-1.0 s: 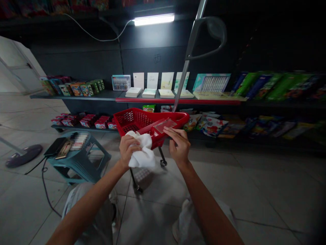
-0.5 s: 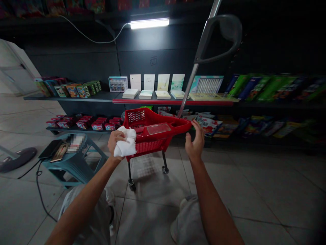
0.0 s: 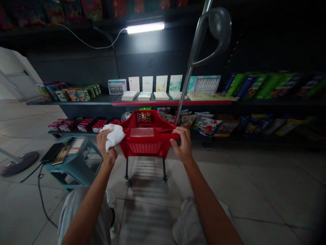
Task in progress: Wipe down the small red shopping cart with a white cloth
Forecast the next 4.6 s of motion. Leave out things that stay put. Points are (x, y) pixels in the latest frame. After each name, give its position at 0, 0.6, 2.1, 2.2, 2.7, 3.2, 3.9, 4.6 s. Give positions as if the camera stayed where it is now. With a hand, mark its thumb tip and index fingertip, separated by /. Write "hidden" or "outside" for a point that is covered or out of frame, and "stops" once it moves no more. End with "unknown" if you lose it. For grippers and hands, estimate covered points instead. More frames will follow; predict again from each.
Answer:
small red shopping cart: (146, 138) (144, 134) (148, 135) (145, 133) (141, 133) (143, 132) (136, 134) (134, 136)
white cloth: (114, 135) (154, 134) (158, 120) (158, 114) (161, 136) (141, 140) (122, 139) (102, 136)
left hand: (114, 142)/(116, 133) (161, 148)/(159, 129) (157, 126)/(153, 112) (157, 120)/(151, 106) (158, 153)/(167, 137) (139, 154)/(142, 138) (118, 150)/(122, 138) (102, 144)/(103, 136)
right hand: (171, 139)/(173, 134) (171, 141)/(169, 136) (163, 141)/(166, 136) (159, 141)/(166, 134) (172, 133)/(173, 129) (162, 138)/(160, 125) (144, 136)/(145, 127) (139, 141)/(136, 131)

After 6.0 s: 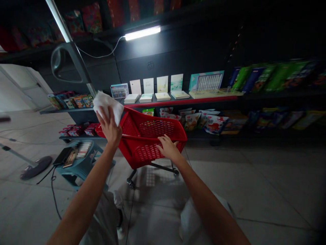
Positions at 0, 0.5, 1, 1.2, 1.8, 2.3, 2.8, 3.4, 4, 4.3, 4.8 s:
small red shopping cart: (147, 139) (146, 137) (146, 139) (145, 136) (141, 140) (141, 143) (141, 139) (142, 140) (140, 137) (138, 136) (135, 136)
white cloth: (108, 107) (100, 104) (107, 126) (114, 126) (123, 119) (123, 121) (132, 141) (103, 107) (125, 139) (122, 136) (140, 139)
left hand: (117, 122)/(110, 108) (112, 117)/(103, 102) (117, 136)/(113, 122) (120, 138)/(114, 125) (127, 123)/(124, 116) (132, 125)/(132, 120) (133, 146)/(129, 135) (112, 125)/(104, 109) (132, 145)/(132, 137) (130, 143)/(131, 137) (146, 146)/(148, 139)
right hand: (158, 145)/(157, 138) (156, 149)/(153, 140) (156, 149)/(153, 140) (156, 149)/(153, 140) (153, 154)/(150, 146) (159, 151)/(161, 149) (156, 148)/(158, 150) (154, 147)/(157, 148) (153, 145)/(155, 145) (172, 147)/(172, 144) (168, 144)/(170, 145)

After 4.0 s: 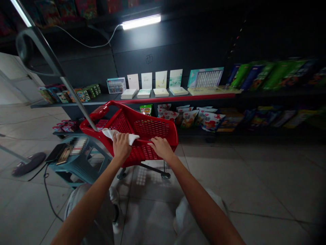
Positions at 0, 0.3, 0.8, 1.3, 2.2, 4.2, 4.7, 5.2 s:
small red shopping cart: (137, 134) (134, 133) (131, 133) (132, 132) (133, 131) (136, 129) stops
white cloth: (120, 136) (118, 133) (136, 136) (149, 135) (162, 136) hidden (116, 140) hidden
left hand: (128, 143)/(129, 134) (126, 140)/(127, 134) (143, 143)/(144, 136) (154, 144)/(156, 135) (168, 144)/(169, 135) unknown
right hand: (150, 143)/(151, 142) (169, 144)/(168, 141) (165, 141)/(166, 142) (167, 140)/(167, 138) (174, 142)/(174, 130) (165, 142)/(165, 142) stops

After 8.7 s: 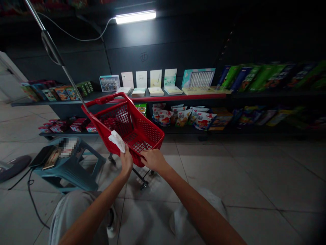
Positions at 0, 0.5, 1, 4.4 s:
small red shopping cart: (128, 133) (125, 135) (124, 136) (140, 132)
white cloth: hidden (111, 147) hidden (126, 170)
right hand: (142, 158)/(143, 158) (148, 148)/(147, 143) (141, 158)/(147, 156) (148, 149)/(147, 150)

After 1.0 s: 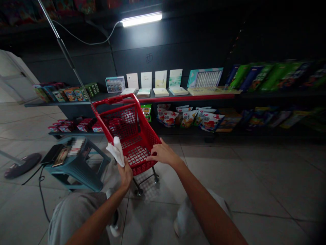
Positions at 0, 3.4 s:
small red shopping cart: (130, 136) (146, 132)
right hand: (146, 158)/(152, 157) (153, 150)/(152, 151)

